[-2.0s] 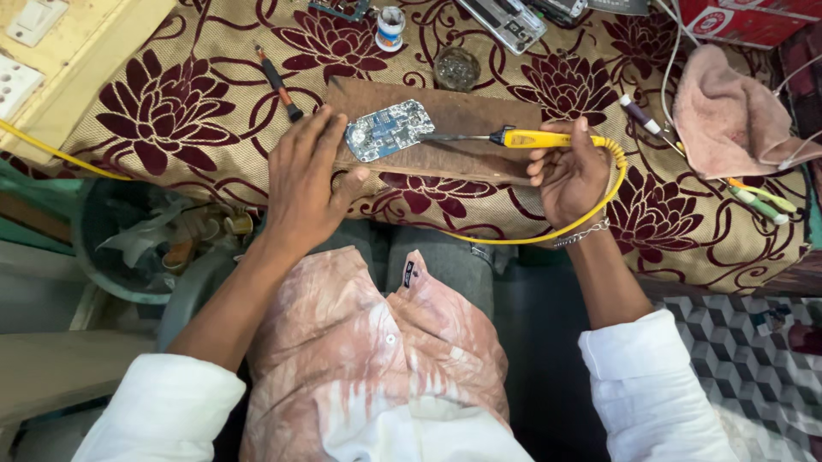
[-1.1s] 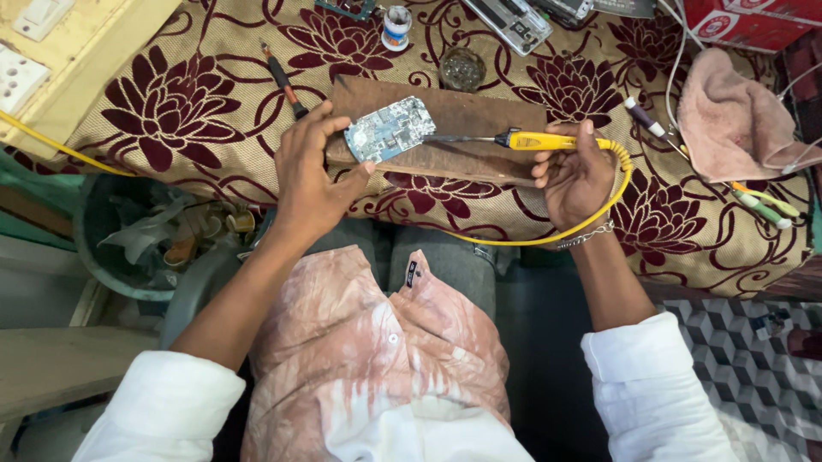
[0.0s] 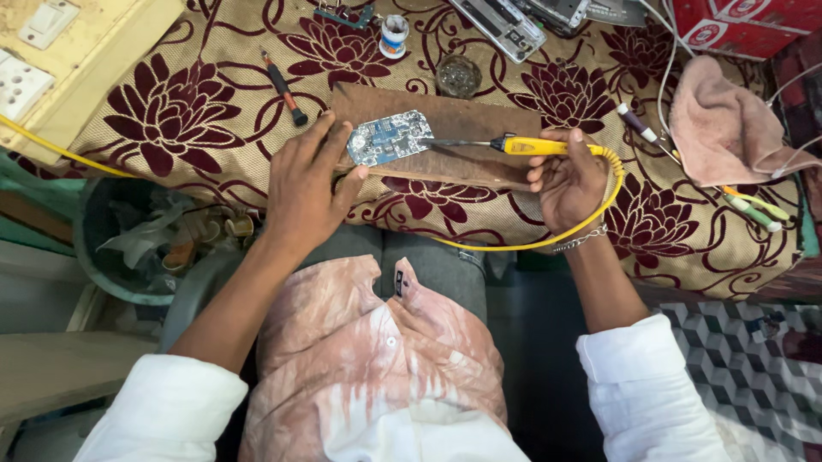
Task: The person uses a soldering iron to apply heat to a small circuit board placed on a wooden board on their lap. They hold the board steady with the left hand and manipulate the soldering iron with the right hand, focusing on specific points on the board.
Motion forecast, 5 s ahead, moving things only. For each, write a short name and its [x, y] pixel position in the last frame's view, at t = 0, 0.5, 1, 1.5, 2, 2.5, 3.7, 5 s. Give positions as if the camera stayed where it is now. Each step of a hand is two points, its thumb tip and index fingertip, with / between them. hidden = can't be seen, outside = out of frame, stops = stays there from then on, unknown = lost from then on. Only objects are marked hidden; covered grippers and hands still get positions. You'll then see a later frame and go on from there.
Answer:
right hand: [580, 131]/[547, 137] [576, 133]/[547, 136] [576, 136]/[549, 138] [591, 128]/[552, 136] [590, 128]/[550, 136] [597, 128]/[554, 136] stops

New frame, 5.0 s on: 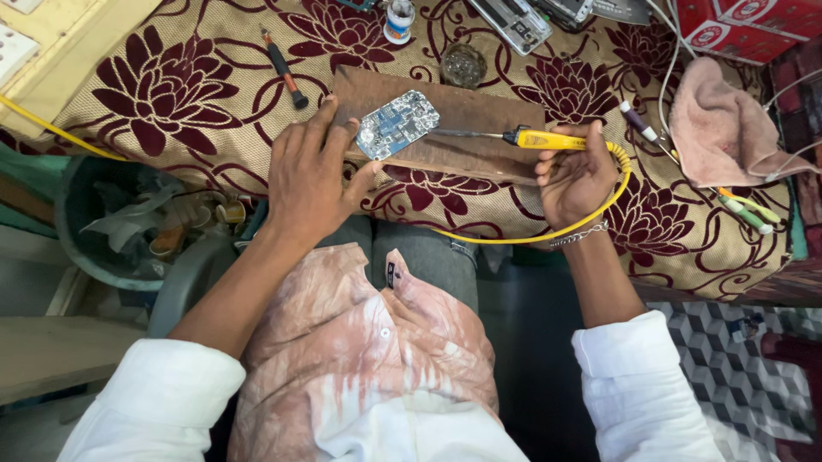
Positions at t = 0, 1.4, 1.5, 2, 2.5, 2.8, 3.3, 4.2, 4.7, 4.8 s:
right hand: [603, 124]/[561, 132] [601, 124]/[559, 132] [601, 125]/[559, 132] [603, 123]/[560, 131] [605, 122]/[560, 131] [602, 123]/[560, 131] [600, 123]/[557, 131] [581, 142]/[557, 131] [574, 146]/[555, 131] [573, 149]/[554, 130]

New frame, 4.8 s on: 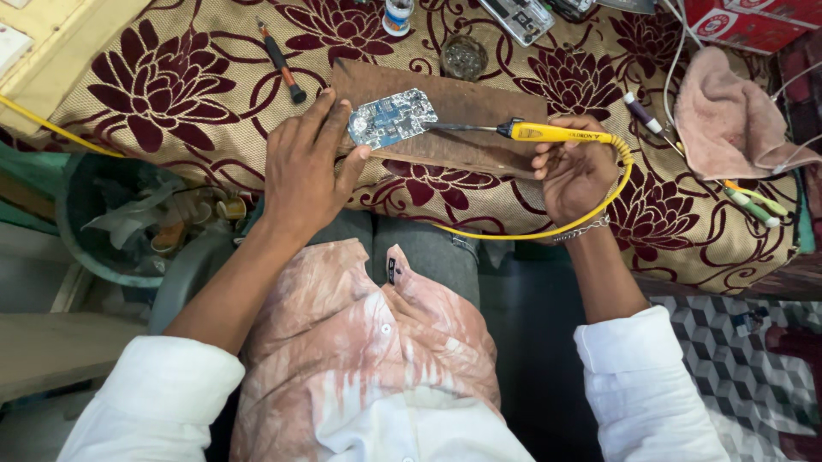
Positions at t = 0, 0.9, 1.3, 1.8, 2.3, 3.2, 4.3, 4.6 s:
left hand: [364, 152]/[341, 104] [365, 154]/[343, 102] [365, 153]/[342, 102] [360, 147]/[345, 103] [371, 151]/[337, 84] [372, 155]/[337, 97] [377, 165]/[368, 113] [377, 166]/[371, 116]
right hand: [576, 142]/[557, 123] [585, 139]/[556, 123] [589, 139]/[556, 123] [602, 135]/[558, 125] [633, 123]/[559, 125] [622, 118]/[556, 127] [606, 116]/[556, 123] [616, 116]/[562, 124]

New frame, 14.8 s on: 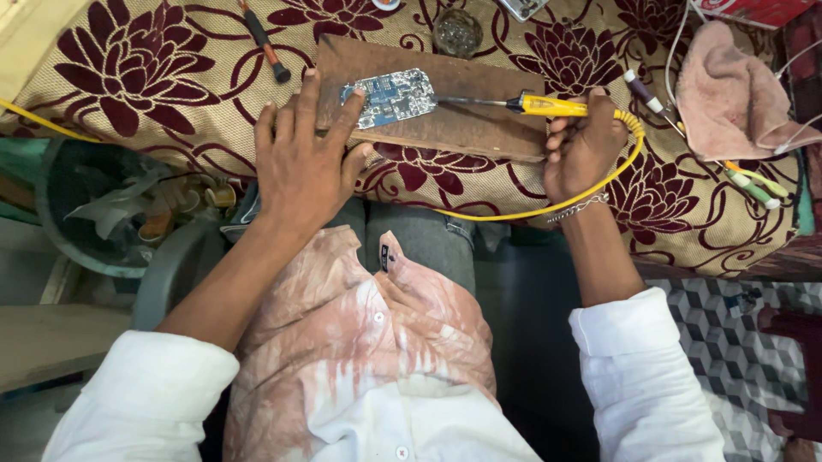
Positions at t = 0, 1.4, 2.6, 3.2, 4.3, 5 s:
yellow soldering iron: [543, 105] [536, 109] [521, 112] stops
right hand: [601, 90]/[575, 105] [594, 88]/[565, 106] [562, 101]/[549, 108] [564, 93]/[551, 104] [562, 93]/[551, 105] [558, 97]/[547, 108]

